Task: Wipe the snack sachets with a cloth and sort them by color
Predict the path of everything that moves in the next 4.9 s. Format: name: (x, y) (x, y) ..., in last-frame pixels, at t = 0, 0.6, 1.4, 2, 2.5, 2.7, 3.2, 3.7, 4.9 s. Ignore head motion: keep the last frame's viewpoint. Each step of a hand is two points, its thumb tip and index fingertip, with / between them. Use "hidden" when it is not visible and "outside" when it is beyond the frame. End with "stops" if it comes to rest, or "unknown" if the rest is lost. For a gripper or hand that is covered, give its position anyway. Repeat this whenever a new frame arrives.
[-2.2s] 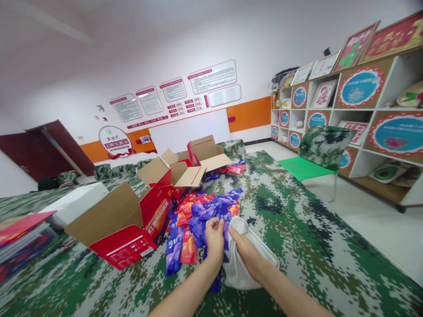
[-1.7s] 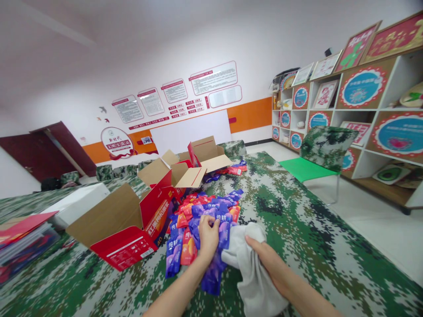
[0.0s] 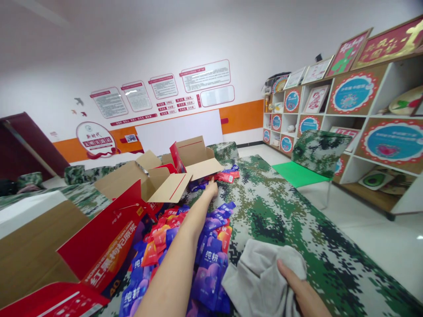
light grey cloth: (263, 277) (267, 295) outside outside (271, 304) (272, 308) outside (291, 310) (286, 299)
red-orange snack sachet: (211, 180) (218, 187) (278, 288) (264, 288) (251, 291) (244, 278) (216, 251) (214, 260) (211, 261)
left hand: (219, 193)/(219, 184) (216, 195)/(219, 186) outside (261, 301)/(259, 295) (258, 298)/(253, 265) (243, 283)/(238, 252) (209, 252)/(209, 228) (210, 242)/(210, 232) (206, 205)/(204, 201)
right hand: (280, 261)/(282, 258) (281, 262)/(272, 253) (276, 275)/(271, 272) (288, 270)/(285, 253) (256, 304)/(250, 271) (259, 309)/(254, 274) outside/(242, 305) (310, 261)/(295, 245) (295, 262)/(281, 251)

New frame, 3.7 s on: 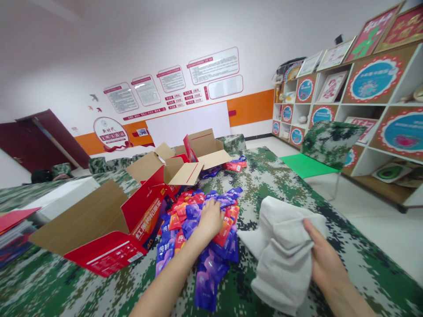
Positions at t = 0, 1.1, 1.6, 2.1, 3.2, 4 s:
light grey cloth: (283, 254) (280, 248) (280, 257) (275, 263) (280, 270) (265, 254)
purple snack sachet: hidden (210, 182) (211, 192) (256, 219) (257, 239) (249, 243)
left hand: (223, 212)/(222, 207) (217, 189)/(215, 186) (212, 205)/(216, 198) (242, 251)/(261, 231) (259, 243)/(255, 233) (242, 226)/(255, 221)
right hand: (300, 221)/(290, 214) (289, 223)/(279, 219) (291, 225)/(280, 218) (282, 230)/(268, 224) (276, 236)/(277, 230) (259, 260)/(253, 236)

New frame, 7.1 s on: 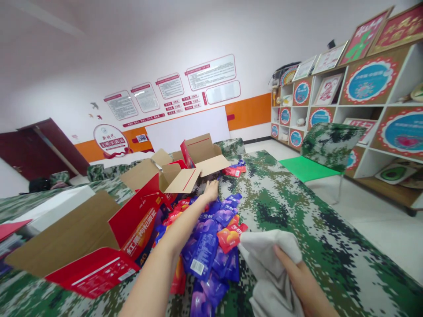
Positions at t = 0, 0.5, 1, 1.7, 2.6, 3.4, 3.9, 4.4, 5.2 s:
light grey cloth: (271, 269) (279, 281) (280, 279) (289, 298) (269, 280) (272, 262) (271, 259) (269, 255) (287, 275)
purple snack sachet: (213, 180) (231, 205) (234, 202) (270, 239) (240, 248) (233, 278) stops
red-orange snack sachet: hidden hidden hidden (232, 173) (232, 173) (232, 173) (232, 171) (233, 175) (269, 225)
left hand: (215, 191)/(219, 182) (229, 214)/(232, 204) (242, 215)/(235, 205) (282, 279)/(262, 236) (240, 248)/(242, 242) (231, 188)/(231, 184) (231, 179)/(232, 176) (231, 184)/(233, 177) (238, 246)/(266, 229)
right hand: (278, 245)/(277, 240) (287, 243)/(277, 235) (289, 240)/(279, 234) (289, 244)/(275, 236) (262, 283)/(249, 258) (282, 239)/(277, 240) unknown

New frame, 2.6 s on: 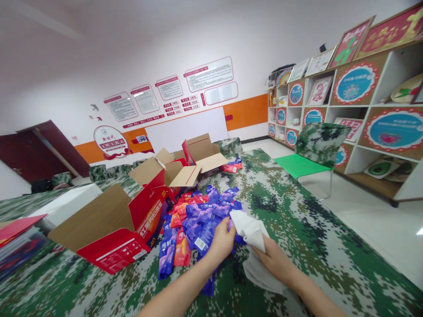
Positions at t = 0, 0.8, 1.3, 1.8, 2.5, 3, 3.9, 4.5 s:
light grey cloth: (255, 242) (260, 235) (259, 233) (258, 231) (270, 241) (269, 252) (270, 250) (272, 251)
purple snack sachet: (236, 231) (230, 255) stops
red-orange snack sachet: (229, 168) (229, 168) (229, 167) (230, 170) (258, 205) (263, 217) (256, 228) (248, 228)
left hand: (235, 224)/(237, 221) (228, 181)/(228, 178) (228, 174)/(229, 172) (229, 178)/(230, 173) (233, 221)/(254, 207) (253, 225)/(249, 209) (255, 217)/(254, 214) (246, 218)/(247, 219)
right hand: (250, 244)/(241, 229) (268, 216)/(265, 220) unknown

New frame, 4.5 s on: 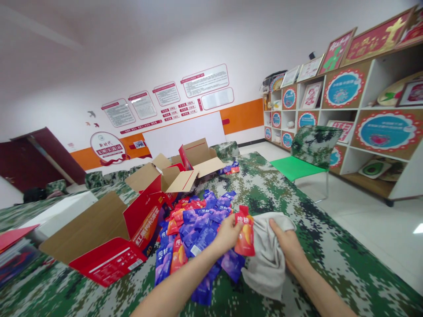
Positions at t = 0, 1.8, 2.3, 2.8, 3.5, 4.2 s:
light grey cloth: (268, 255) hidden hidden (262, 232) (266, 255) (263, 255)
red-orange snack sachet: (244, 232) (233, 227) stops
purple snack sachet: (225, 170) (223, 170) (224, 170) (230, 170) (269, 229) (251, 229)
left hand: (242, 222)/(243, 223) (225, 180)/(223, 173) (225, 177)/(225, 171) (228, 184)/(231, 175) (249, 237)/(264, 230) (253, 230)/(250, 227)

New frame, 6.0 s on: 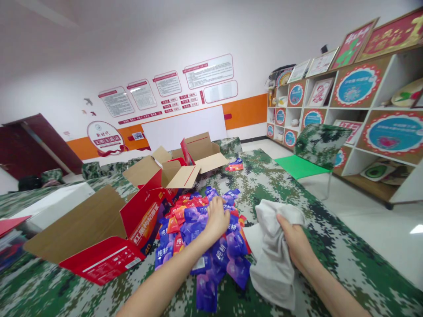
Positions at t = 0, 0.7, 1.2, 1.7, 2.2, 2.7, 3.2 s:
light grey cloth: hidden (268, 228) (268, 229) (268, 229) (274, 248) (279, 269) (281, 266)
purple snack sachet: (223, 220) (233, 234) stops
red-orange snack sachet: (235, 166) (236, 166) (234, 166) (235, 171) (255, 195) (278, 238) (272, 235)
left hand: (226, 211)/(226, 205) (245, 172)/(243, 168) (246, 170)/(243, 167) (242, 176)/(245, 171) (250, 198)/(255, 193) (269, 252)/(280, 247) (268, 232)/(259, 236)

